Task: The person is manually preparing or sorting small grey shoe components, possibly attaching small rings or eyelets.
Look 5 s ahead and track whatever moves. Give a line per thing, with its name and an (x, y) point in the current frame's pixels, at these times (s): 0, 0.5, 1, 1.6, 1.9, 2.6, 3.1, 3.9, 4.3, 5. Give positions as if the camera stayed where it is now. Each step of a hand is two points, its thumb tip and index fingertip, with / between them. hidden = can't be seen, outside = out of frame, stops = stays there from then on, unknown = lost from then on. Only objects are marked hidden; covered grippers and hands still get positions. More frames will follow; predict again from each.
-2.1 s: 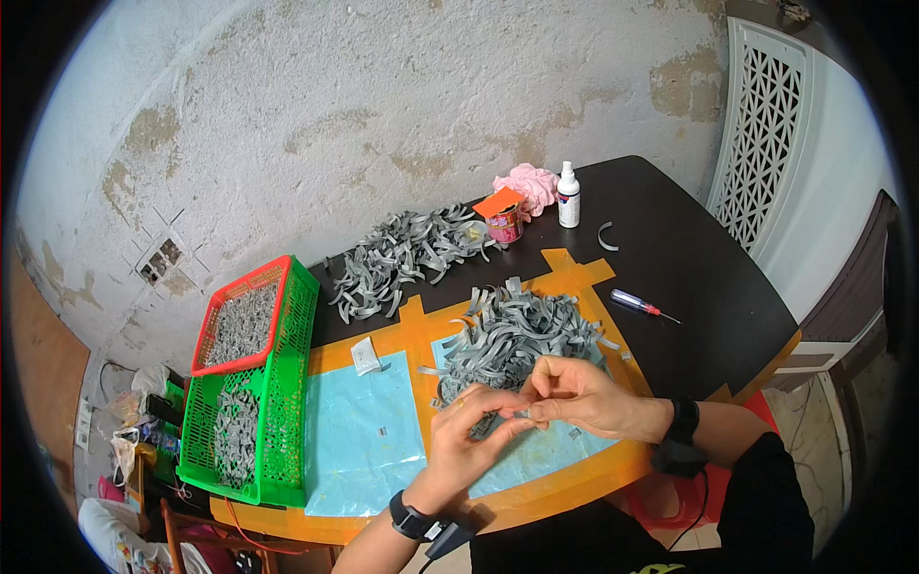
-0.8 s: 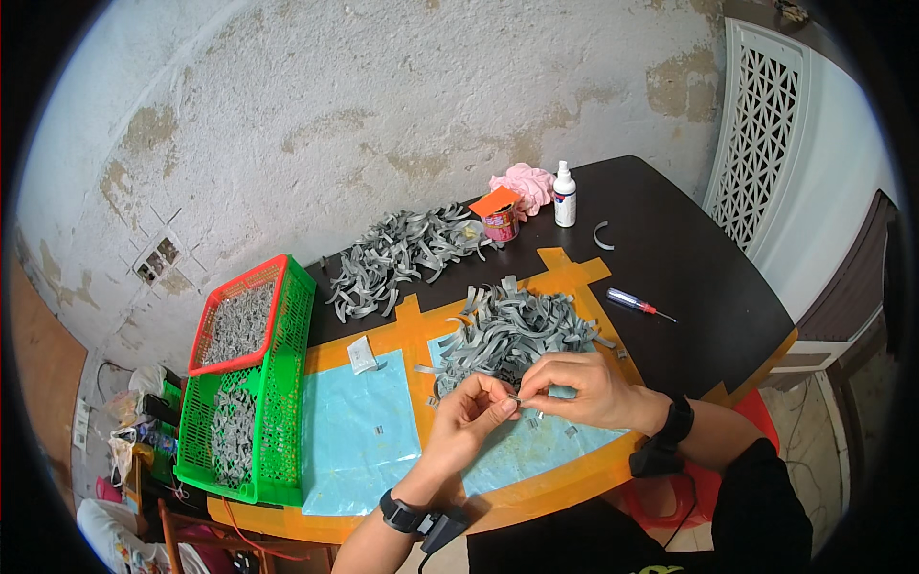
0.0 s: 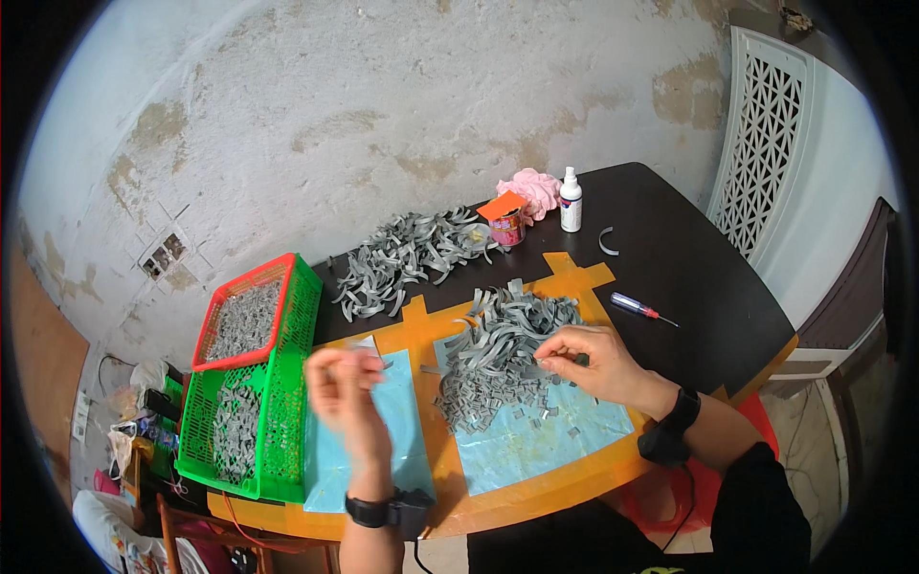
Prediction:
left hand: (353, 358)/(348, 355) (309, 356)/(307, 342) (512, 403)/(511, 392) (513, 406)/(515, 398) (504, 394)/(512, 385) (501, 395)/(510, 384) (510, 404)/(508, 392) stops
right hand: (548, 365)/(545, 355) (543, 380)/(542, 372) (533, 403)/(532, 397) (538, 391)/(537, 386) (541, 388)/(535, 387) (539, 396)/(535, 398) (540, 400)/(539, 405) (537, 399)/(533, 405) (534, 406)/(531, 402) (549, 415)/(529, 406)

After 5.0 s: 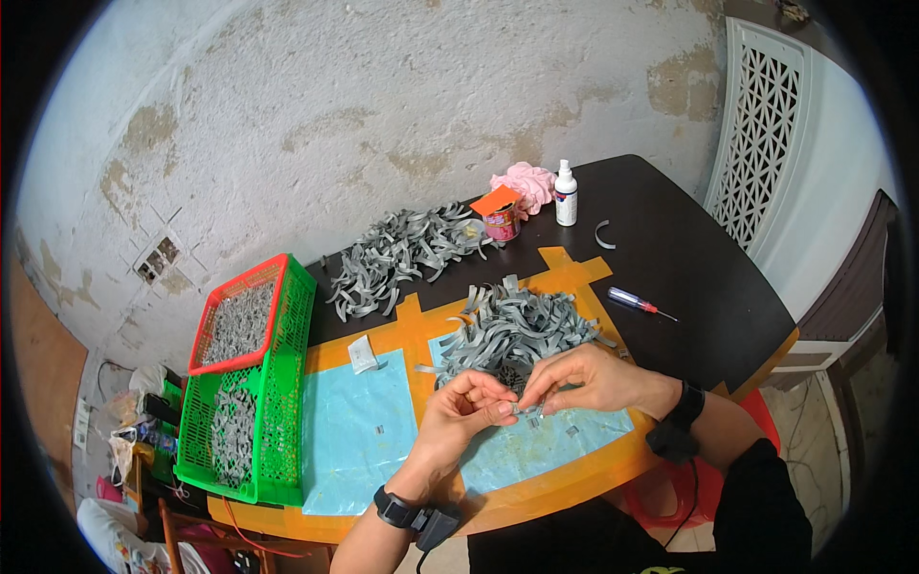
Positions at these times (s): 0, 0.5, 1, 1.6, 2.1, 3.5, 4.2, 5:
grey strap with small metal buckle: (523, 410) (522, 410) (522, 410) (522, 412) (521, 407) (519, 383) (526, 390) (514, 401)
right hand: (547, 413)/(526, 405) (546, 414)/(532, 416) (543, 406)/(532, 409) (538, 402)/(532, 402) (535, 404)/(530, 402) (529, 396)/(526, 392) stops

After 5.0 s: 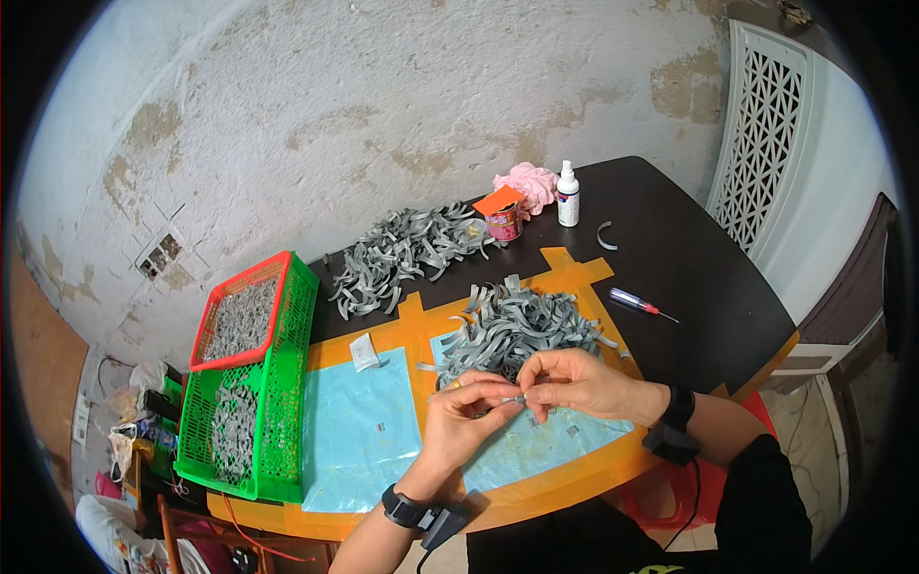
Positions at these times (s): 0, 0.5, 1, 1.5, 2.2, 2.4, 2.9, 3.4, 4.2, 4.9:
left hand: (518, 408)/(518, 389) (513, 411)/(513, 375) (516, 411)/(519, 397) (518, 410)/(511, 389) (526, 414)/(513, 380) (529, 413)/(513, 373) (530, 414)/(515, 378) (525, 412)/(504, 376) (520, 404)/(508, 382) (515, 401)/(515, 388)
right hand: (535, 394)/(529, 391) (530, 401)/(529, 397) (532, 399)/(532, 392) (533, 395)/(533, 387) (536, 403)/(532, 385) (539, 406)/(533, 387) (539, 404)/(536, 385) (536, 396)/(530, 377) (534, 399)/(529, 374) (537, 392)/(533, 365)

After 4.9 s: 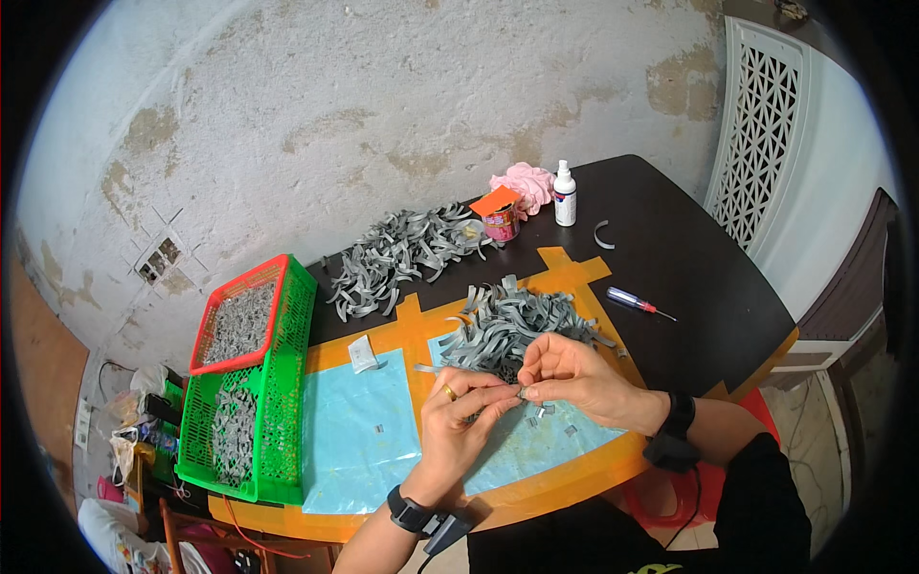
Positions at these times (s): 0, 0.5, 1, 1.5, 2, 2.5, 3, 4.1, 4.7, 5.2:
right hand: (534, 393)/(530, 366) (535, 399)/(530, 377) (534, 396)/(527, 372) (531, 406)/(528, 387) (533, 408)/(531, 390) (531, 398)/(530, 380) (533, 405)/(528, 385) (529, 413)/(536, 393) (529, 405)/(529, 397) (533, 402)/(537, 395)

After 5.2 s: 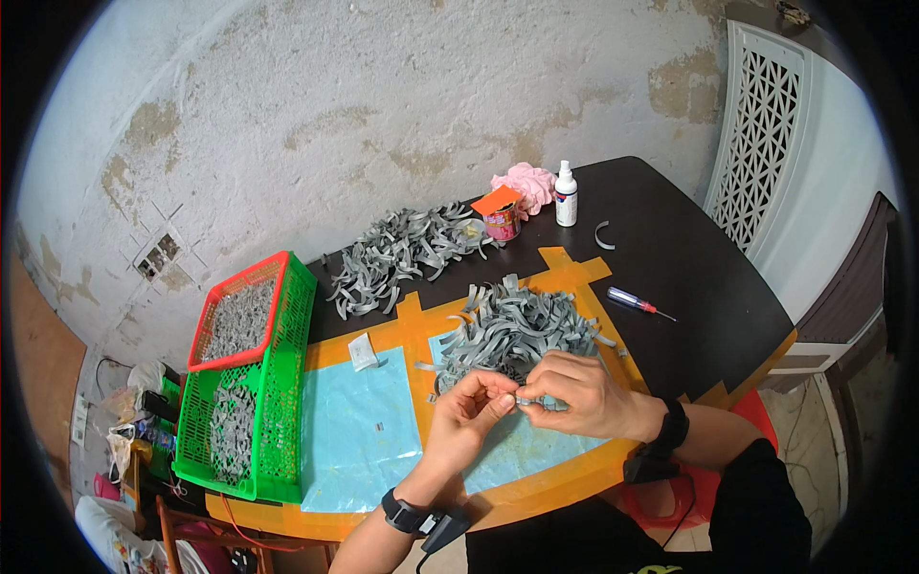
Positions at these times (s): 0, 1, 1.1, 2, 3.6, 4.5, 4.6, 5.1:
grey strap with small metal buckle: (523, 400) (220, 371) hidden hidden hidden hidden hidden hidden
grey strap with small metal buckle: hidden hidden hidden (519, 373) (526, 364) (527, 398) stops
left hand: (518, 404)/(515, 385) (229, 383)/(226, 361) (206, 404)/(204, 384) (516, 384)/(514, 377) (537, 428)/(527, 413) (529, 410)/(517, 396) stops
right hand: (534, 400)/(539, 393) (542, 368)/(536, 356) (541, 369)/(534, 358) (536, 363)/(530, 361) (541, 364)/(529, 354) (542, 391)/(532, 390) (542, 392)/(532, 391) (536, 399)/(532, 391)

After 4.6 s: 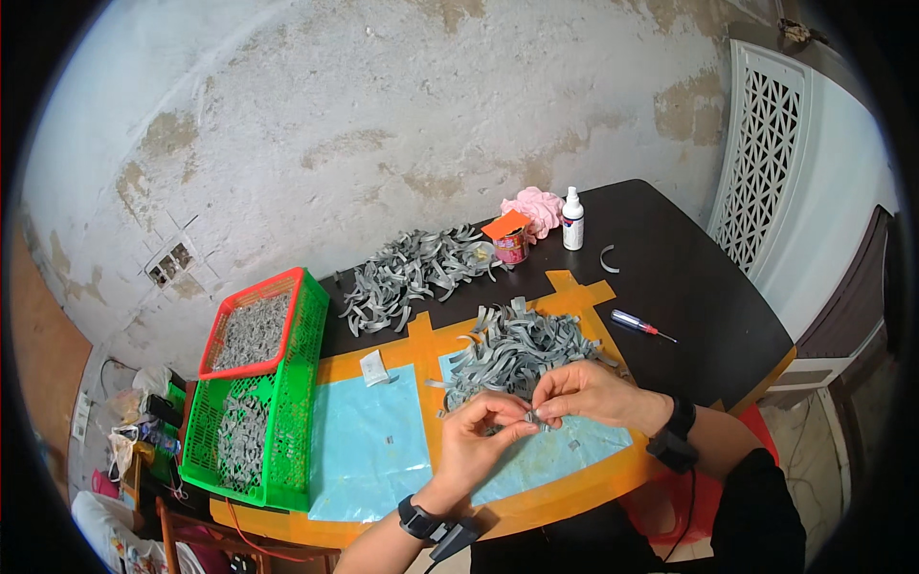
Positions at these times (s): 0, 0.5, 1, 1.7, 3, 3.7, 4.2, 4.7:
left hand: (534, 427)/(523, 413) (532, 430)/(525, 415) (538, 430)/(535, 409) (513, 411)/(514, 401) (523, 418)/(528, 411) (531, 423)/(533, 416) (529, 423)/(532, 417) (506, 407)/(507, 398)

